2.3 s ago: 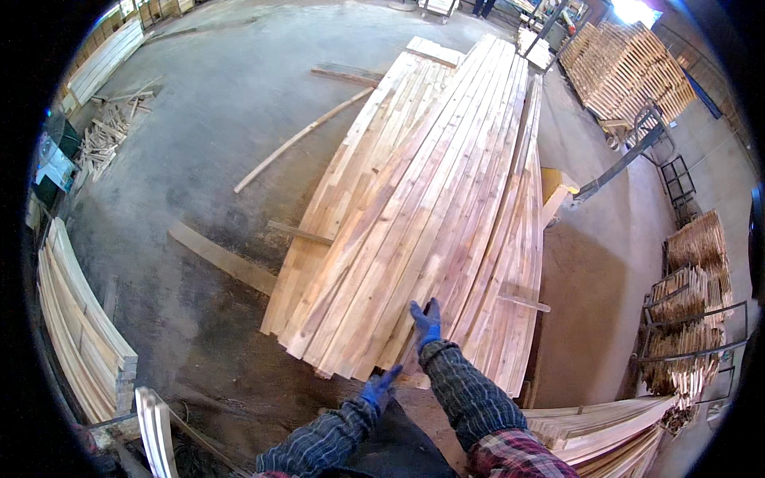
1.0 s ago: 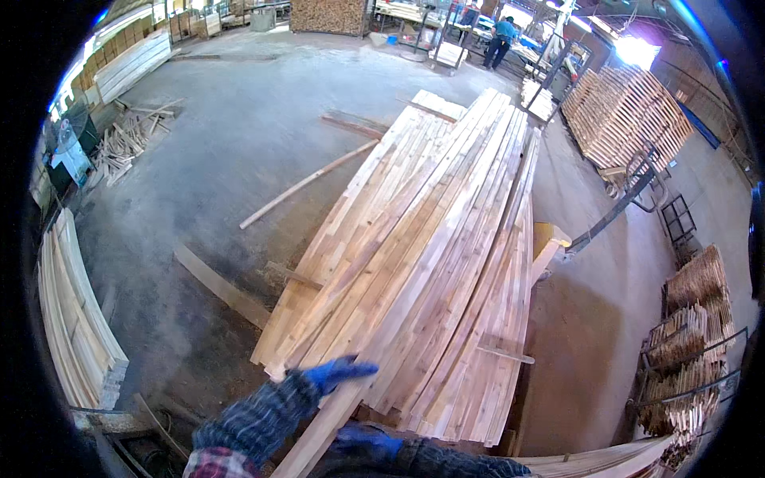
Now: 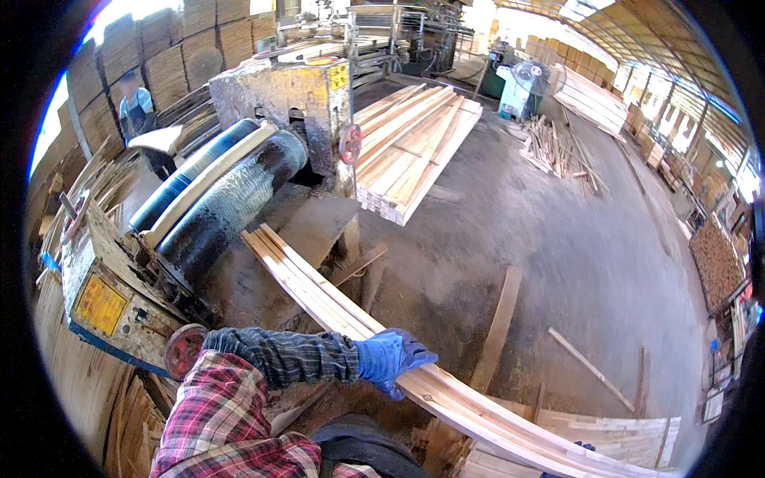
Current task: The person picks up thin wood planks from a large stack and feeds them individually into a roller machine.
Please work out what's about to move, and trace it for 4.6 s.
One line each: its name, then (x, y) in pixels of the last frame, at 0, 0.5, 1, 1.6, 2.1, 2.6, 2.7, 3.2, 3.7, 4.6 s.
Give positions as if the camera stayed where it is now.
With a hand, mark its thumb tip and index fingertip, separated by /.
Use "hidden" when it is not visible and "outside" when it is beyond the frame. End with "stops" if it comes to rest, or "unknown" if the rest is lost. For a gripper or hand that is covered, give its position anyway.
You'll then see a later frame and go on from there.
bundle of thin wood planks: (436, 392) (395, 350) (436, 373) (445, 376) (445, 367) (431, 353) (414, 344) (396, 328) (378, 312) hidden
left hand: (396, 398)/(432, 355) (303, 305)/(325, 279) (424, 385)/(459, 354) (346, 351)/(380, 314) (437, 388)/(478, 359) (428, 375)/(465, 345) (412, 365)/(450, 337) (413, 353)/(444, 326) outside outside
right hand: outside/(595, 452) (537, 409)/(525, 384) (461, 404)/(441, 389) (517, 415)/(516, 396) (452, 416)/(439, 402) (449, 458)/(442, 446) (450, 466)/(444, 455) outside outside outside

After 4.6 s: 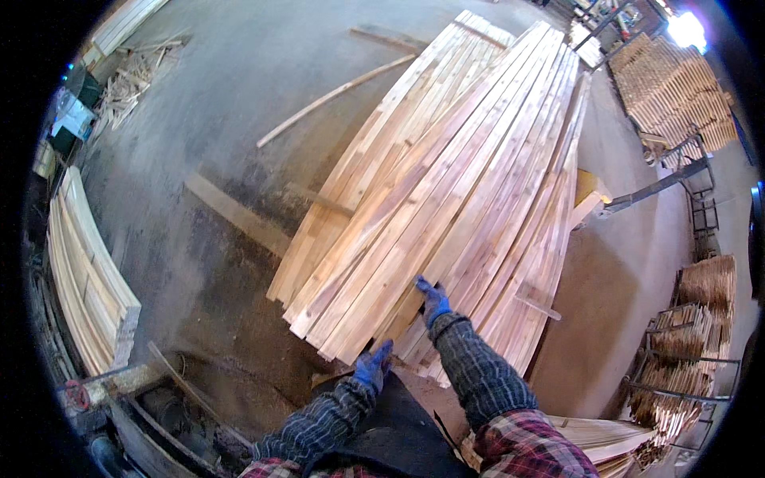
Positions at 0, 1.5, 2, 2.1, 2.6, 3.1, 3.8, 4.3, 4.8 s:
bundle of thin wood planks: (470, 203) (441, 249) (253, 408) (243, 411) (162, 445) (183, 418) (191, 371) (184, 360) (190, 376)
left hand: (384, 346)/(386, 340) (324, 433)/(309, 386) (255, 454)/(205, 417) (240, 456)/(191, 419) (184, 459)/(148, 435) (196, 448)/(167, 420) (197, 447)/(169, 416) (197, 400)/(160, 365) (196, 436)/(164, 402)
right hand: (419, 280)/(427, 277) (425, 293)/(416, 275) (433, 241)/(392, 226) (415, 240)/(375, 225) (178, 326)/(161, 294) (204, 333)/(200, 326) (273, 262)/(254, 250) (221, 327)/(210, 324) (247, 281)/(237, 273)

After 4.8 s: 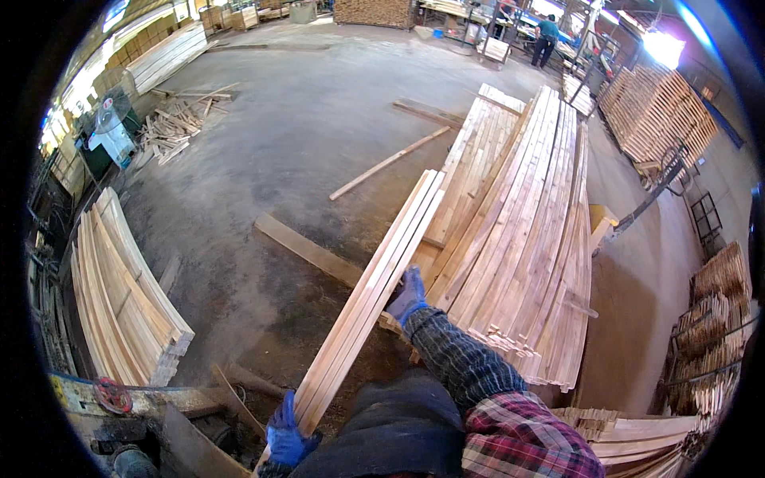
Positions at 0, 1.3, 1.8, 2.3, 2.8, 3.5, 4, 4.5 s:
bundle of thin wood planks: (335, 358) (270, 396) hidden hidden hidden hidden hidden hidden
bundle of thin wood planks: (508, 221) (529, 221) (530, 221) (523, 227) (529, 238) (530, 215) (508, 248) (400, 346)
left hand: (318, 432)/(285, 394) (471, 343)/(472, 340) (484, 328)/(486, 330) (486, 323)/(478, 323) (493, 319)/(490, 330) (517, 247)/(507, 245) (432, 404)/(418, 394) (407, 382)/(368, 343)
right hand: (412, 265)/(391, 266) (492, 286)/(504, 284) (496, 282)/(503, 284) (505, 283)/(499, 285) (521, 287)/(511, 293) (491, 310)/(475, 313) (530, 217)/(515, 216) (511, 216)/(484, 211)

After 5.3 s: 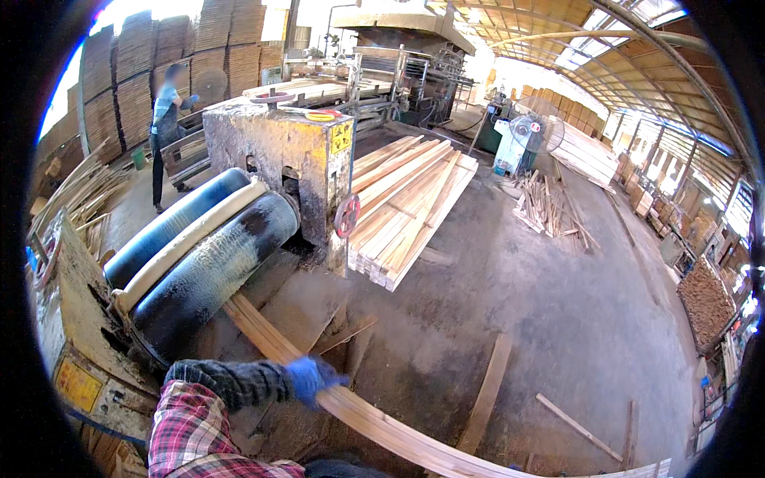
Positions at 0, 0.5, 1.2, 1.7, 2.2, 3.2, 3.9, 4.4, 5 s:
bundle of thin wood planks: (388, 430) (434, 451) (471, 464) (510, 472) outside outside hidden hidden hidden
bundle of thin wood planks: hidden hidden hidden outside outside outside outside outside (404, 440)
left hand: (319, 408)/(350, 377) (408, 461)/(446, 436) (405, 465)/(436, 435) (465, 471)/(496, 450) outside outside outside outside (347, 430)/(379, 397)
right hand: outside/(551, 467) outside/(484, 477) outside/(470, 462) outside outside outside outside outside outside

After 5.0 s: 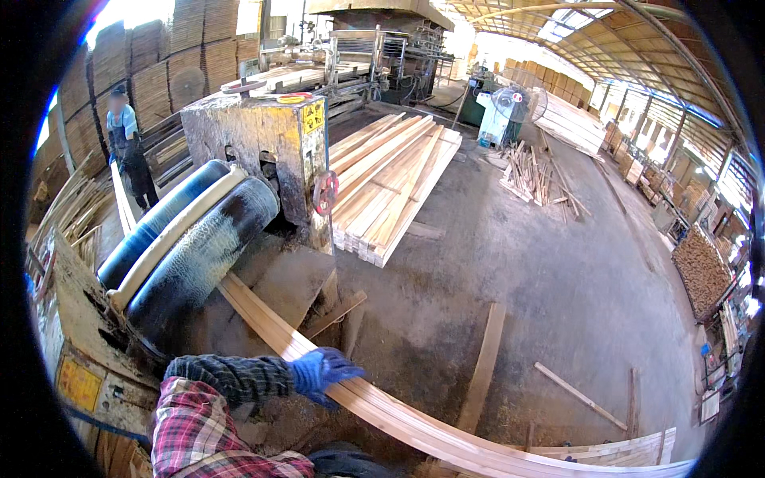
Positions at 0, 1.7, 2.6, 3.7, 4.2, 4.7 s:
bundle of thin wood planks: (388, 412) (406, 407) (427, 421) (355, 372) hidden hidden
left hand: (335, 407)/(363, 370) (415, 434)/(442, 402) (447, 451)/(477, 422) outside outside outside
right hand: outside/(579, 465) (440, 446)/(443, 431) outside outside outside outside

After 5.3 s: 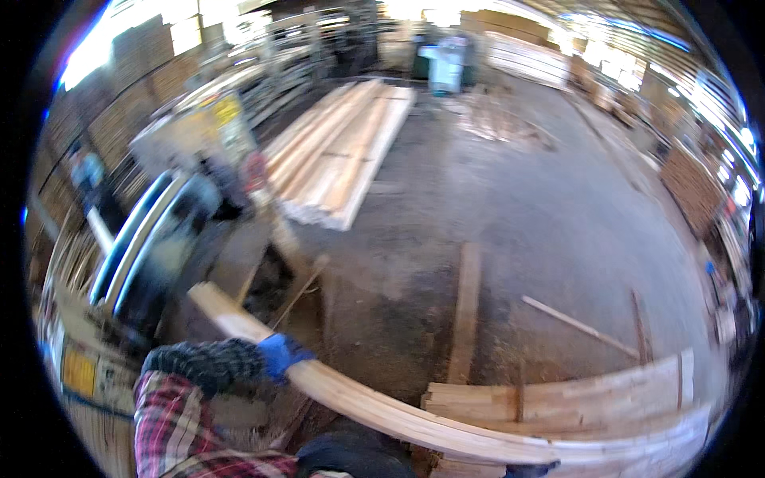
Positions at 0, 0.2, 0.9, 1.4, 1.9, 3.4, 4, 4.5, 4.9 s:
bundle of thin wood planks: (388, 412) (359, 384) (301, 338) (363, 351) (359, 342) (523, 396) (523, 396) (523, 396) hidden
left hand: (293, 379)/(315, 360) (324, 383)/(343, 346) (249, 335)/(261, 306) (365, 374)/(386, 338) (286, 354)/(308, 318) (462, 445)/(468, 429) (454, 437)/(446, 440) (453, 446)/(448, 448) (477, 446)/(476, 437)
right hand: (563, 459)/(555, 435) (571, 450)/(563, 425) (474, 382)/(466, 366) (442, 401)/(431, 384) (478, 390)/(470, 370) (522, 449)/(523, 461) (515, 446)/(522, 458) (526, 453)/(522, 453) (532, 466)/(525, 461)

